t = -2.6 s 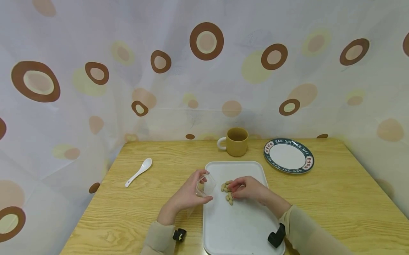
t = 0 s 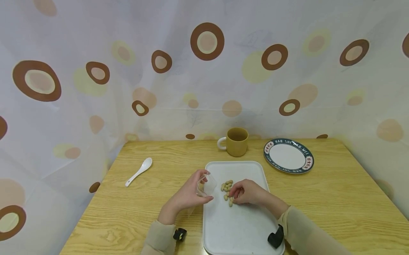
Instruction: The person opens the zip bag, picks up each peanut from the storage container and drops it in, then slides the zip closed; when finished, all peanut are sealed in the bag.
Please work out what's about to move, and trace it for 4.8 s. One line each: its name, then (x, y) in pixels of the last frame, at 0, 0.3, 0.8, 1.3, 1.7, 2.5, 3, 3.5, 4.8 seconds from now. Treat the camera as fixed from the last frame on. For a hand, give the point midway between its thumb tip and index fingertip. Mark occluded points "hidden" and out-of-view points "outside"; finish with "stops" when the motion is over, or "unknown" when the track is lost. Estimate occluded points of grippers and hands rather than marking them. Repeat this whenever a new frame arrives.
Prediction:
peanut in shell: (231, 203) (227, 199) (224, 197) (224, 197) (228, 188) (211, 180) hidden hidden hidden
right hand: (236, 197) (236, 196) (232, 195) (230, 193) (232, 186) (219, 178) (221, 175) (231, 174) (234, 177)

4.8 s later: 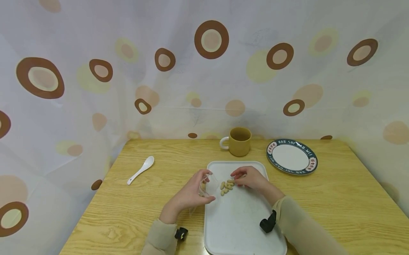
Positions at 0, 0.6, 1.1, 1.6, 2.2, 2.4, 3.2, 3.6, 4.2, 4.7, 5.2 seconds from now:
peanut in shell: (231, 181) (230, 181) (231, 180) (227, 174) (216, 174) (211, 176) hidden hidden hidden hidden hidden
right hand: (236, 177) (236, 179) (237, 178) (232, 173) (222, 173) (219, 175) (226, 173) (232, 175) (233, 179) (234, 180) (233, 182)

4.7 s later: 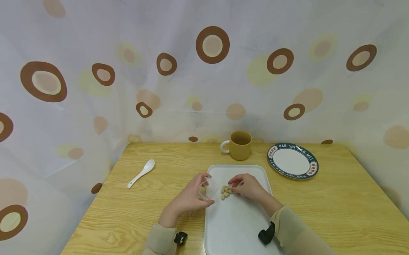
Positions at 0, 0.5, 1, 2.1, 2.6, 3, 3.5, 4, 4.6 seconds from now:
peanut in shell: (229, 187) (229, 187) (228, 188) (226, 182) (217, 180) (210, 186) hidden hidden hidden
right hand: (234, 184) (234, 186) (234, 187) (232, 179) (223, 178) (218, 181) (223, 180) (229, 181) (232, 186)

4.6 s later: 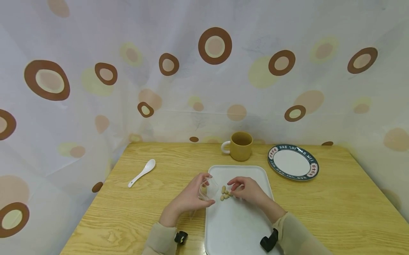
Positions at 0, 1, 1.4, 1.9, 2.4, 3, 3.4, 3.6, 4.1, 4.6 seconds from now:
peanut in shell: (229, 193) (228, 192) (229, 190) (229, 185) (223, 183) (214, 183) hidden hidden hidden hidden
right hand: (233, 186) (232, 189) (234, 188) (234, 183) (228, 181) (220, 182) (219, 181) (223, 179) (231, 179) (231, 185)

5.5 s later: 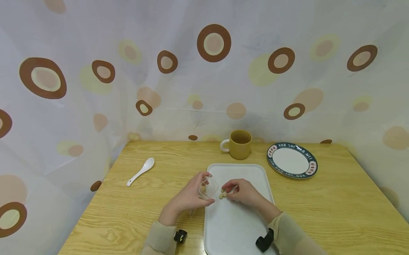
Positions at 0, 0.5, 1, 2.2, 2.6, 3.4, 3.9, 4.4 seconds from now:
peanut in shell: (224, 194) (224, 195) (224, 195) (221, 181) (215, 186) hidden hidden hidden
peanut in shell: (221, 196) (221, 196) (220, 195) (217, 181) (214, 189) hidden hidden hidden
right hand: (228, 190) (228, 191) (228, 192) (226, 178) (220, 179) (229, 177) (230, 179) (229, 183)

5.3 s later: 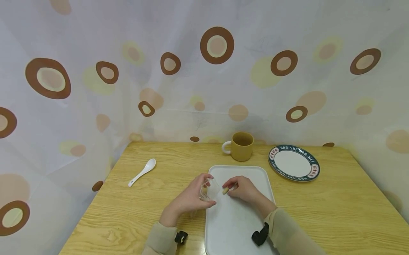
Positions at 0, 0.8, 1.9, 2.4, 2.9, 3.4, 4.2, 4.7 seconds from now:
clear plastic zip bag: (208, 191) (208, 191) (207, 190) (208, 190) (209, 185) (214, 182) (222, 178) (227, 185)
peanut in shell: (226, 190) (224, 188) (211, 187) hidden hidden hidden hidden hidden
left hand: (219, 188) (218, 187) (218, 187) (219, 188) (217, 181) (222, 174) (225, 168) (221, 169)
right hand: (230, 188) (229, 185) (219, 181) (221, 184) (223, 182) (223, 180) (234, 168) (241, 167)

